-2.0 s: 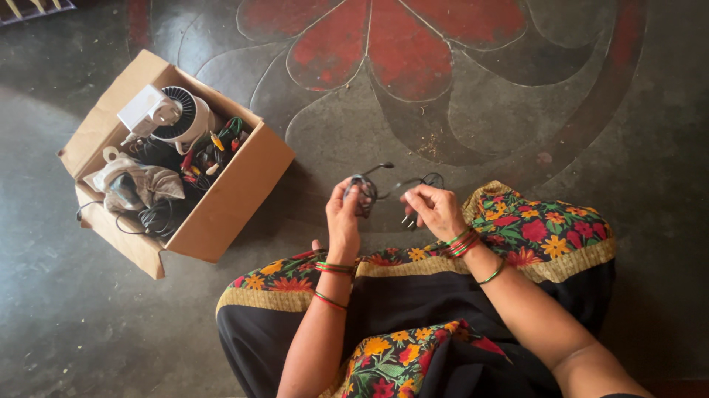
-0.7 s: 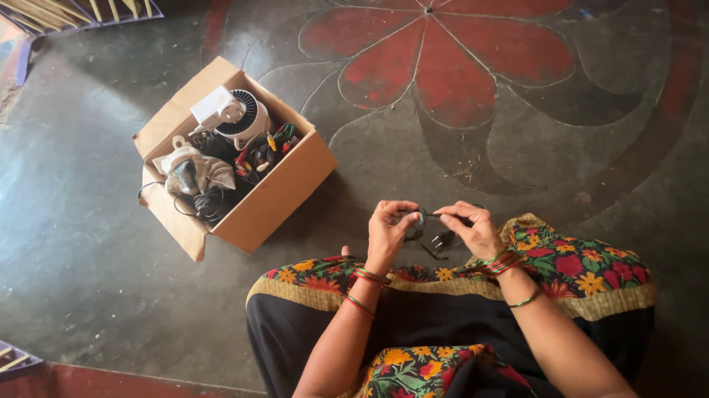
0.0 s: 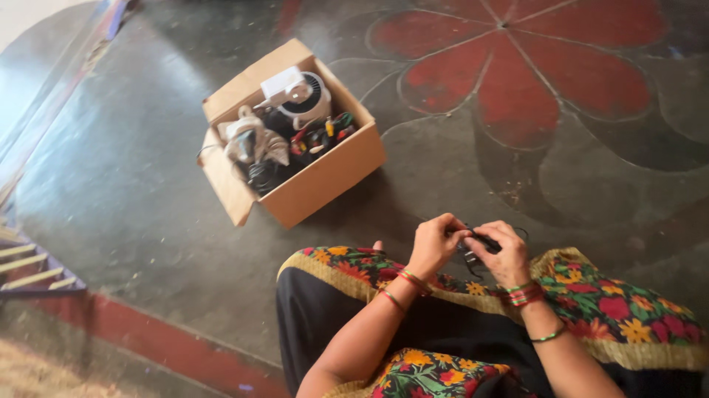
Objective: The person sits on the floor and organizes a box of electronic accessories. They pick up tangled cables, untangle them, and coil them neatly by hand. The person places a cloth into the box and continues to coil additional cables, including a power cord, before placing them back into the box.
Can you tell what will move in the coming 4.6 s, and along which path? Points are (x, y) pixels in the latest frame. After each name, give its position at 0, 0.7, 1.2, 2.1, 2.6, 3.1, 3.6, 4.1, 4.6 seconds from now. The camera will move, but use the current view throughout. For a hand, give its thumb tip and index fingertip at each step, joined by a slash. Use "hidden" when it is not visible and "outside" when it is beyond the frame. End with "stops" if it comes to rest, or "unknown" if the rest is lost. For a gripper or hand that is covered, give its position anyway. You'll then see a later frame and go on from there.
black power cord: (474, 243) (498, 231) (495, 222) (447, 216) (459, 212) (519, 230) (511, 199) (473, 212) (501, 225)
left hand: (467, 231)/(461, 228) (433, 205)/(441, 210) (428, 207)/(406, 189) (430, 197)/(436, 202) (416, 192)/(423, 182) (419, 189)/(411, 189) (399, 178)/(406, 182) (445, 209)/(451, 202) (459, 216)/(453, 222)
right hand: (469, 239)/(477, 230) (534, 211)/(526, 212) (524, 214)/(518, 205) (468, 237)/(466, 214) (514, 215)/(509, 215) (643, 219)/(639, 218) (597, 211)/(597, 198) (504, 219)/(515, 195) (564, 206)/(553, 208)

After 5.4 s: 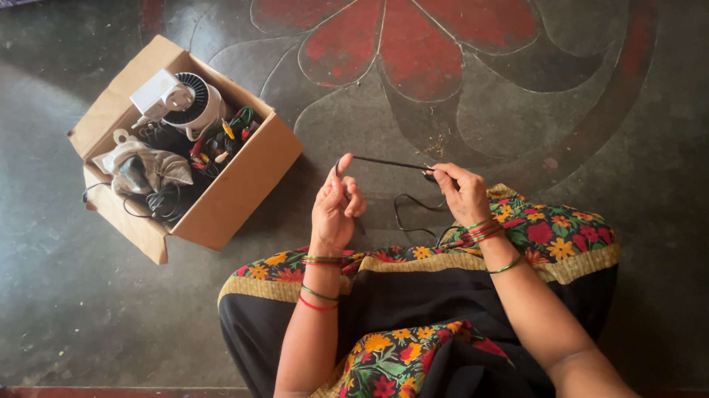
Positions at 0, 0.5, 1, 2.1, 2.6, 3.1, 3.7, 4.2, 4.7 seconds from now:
black power cord: (404, 182) (391, 196) (409, 210) (382, 186) (360, 198) (406, 218) (382, 197) (364, 197) (400, 212)
left hand: (331, 177)/(348, 159) (309, 174)/(322, 156) (379, 187)/(392, 186) (352, 181)/(360, 197) (312, 175)/(325, 183) (401, 203)/(394, 216) (349, 181)/(356, 199) (330, 175)/(345, 182) (392, 200)/(395, 220)
right hand: (436, 171)/(433, 168) (408, 199)/(407, 196) (402, 211)/(403, 204) (436, 168)/(434, 177) (393, 227)/(392, 215) (402, 217)/(409, 211) (412, 196)/(401, 211) (390, 229)/(388, 221) (404, 211)/(409, 205)

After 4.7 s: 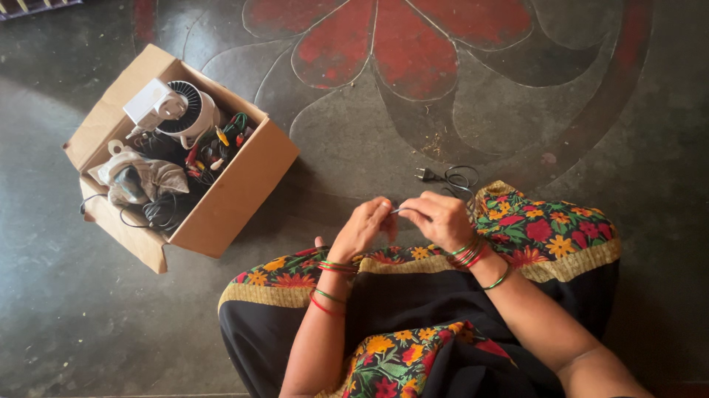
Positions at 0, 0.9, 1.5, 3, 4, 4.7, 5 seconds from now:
black power cord: (397, 212) (349, 192) (398, 212) (340, 193) (376, 203) (348, 196) (395, 220)
left hand: (388, 201)/(392, 220) (317, 179)/(331, 171) (384, 193)/(390, 228) (308, 183)/(329, 183) (352, 188)/(357, 211) (322, 180)/(339, 183) (392, 202)/(392, 222)
right hand: (400, 211)/(404, 205) (396, 212)/(394, 204) (401, 209)/(398, 190) (396, 219)/(389, 210) (415, 199)/(412, 196) (393, 230)/(390, 217) (399, 216)/(404, 211)

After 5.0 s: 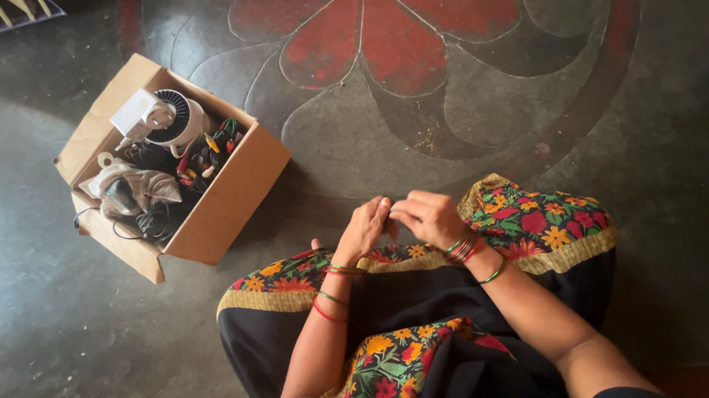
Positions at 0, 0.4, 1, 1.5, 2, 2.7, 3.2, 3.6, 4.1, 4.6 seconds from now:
black power cord: (390, 218) (392, 219) (385, 206) (343, 192) (367, 189) (374, 203) (393, 218) (398, 229) (399, 211) (388, 206)
left hand: (386, 199)/(388, 219) (378, 194)/(387, 215) (373, 188)/(380, 202) (316, 183)/(327, 190) (362, 185)/(367, 187) (359, 188)/(372, 194) (394, 201)/(389, 219) (396, 205)/(394, 226) (404, 209)/(403, 209) (383, 198)/(382, 197)
right hand: (394, 213)/(398, 208) (401, 201)/(380, 198) (392, 201)/(394, 189) (403, 195)/(394, 186) (393, 231)/(391, 223) (392, 236)/(393, 232) (399, 221)/(403, 213) (401, 211)/(395, 192) stops

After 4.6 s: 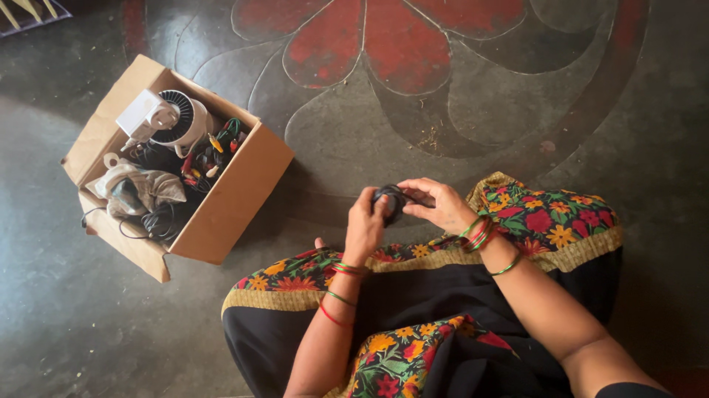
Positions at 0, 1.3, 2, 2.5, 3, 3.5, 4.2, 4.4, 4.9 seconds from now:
left hand: (384, 196)/(383, 195) (379, 196)/(371, 200) (381, 203)/(378, 207) (394, 200)/(386, 203) (393, 202)/(393, 202) (387, 196)/(391, 190) (395, 199)/(395, 186) (390, 195)/(393, 187) (386, 197)/(391, 192)
right hand: (406, 210)/(400, 187) (402, 217)/(399, 190) (401, 225)/(394, 210) (401, 217)/(409, 206) (396, 216)/(399, 200) (407, 206)/(393, 186) (399, 200)/(402, 185) (399, 199)/(396, 180) (402, 206)/(394, 193)

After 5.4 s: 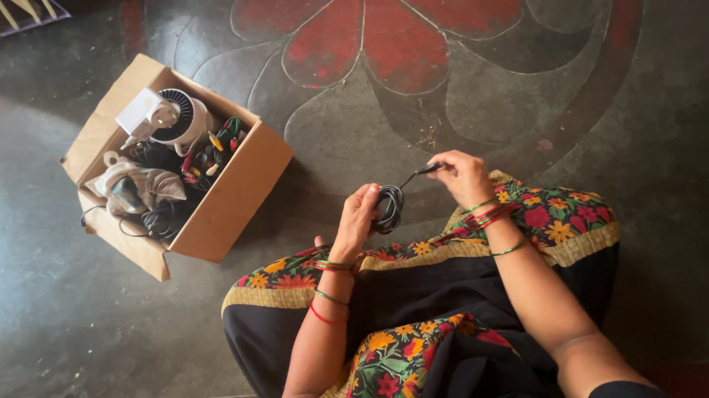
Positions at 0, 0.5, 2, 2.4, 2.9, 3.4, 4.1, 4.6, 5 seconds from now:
black power cord: (389, 207) (391, 207) (392, 196) (395, 197) (387, 191) (390, 194) stops
left hand: (374, 185)/(386, 195) (386, 193)/(381, 202) (403, 203)/(384, 188) (402, 197)/(390, 185) (401, 191)/(381, 188) (398, 197)/(387, 185) stops
right hand: (433, 173)/(432, 163) (440, 170)/(437, 160) (407, 209)/(403, 194) (410, 207)/(402, 192) (414, 198)/(409, 172) (417, 194)/(398, 181) (410, 213)/(397, 188) (409, 204)/(400, 179) (402, 204)/(398, 188)

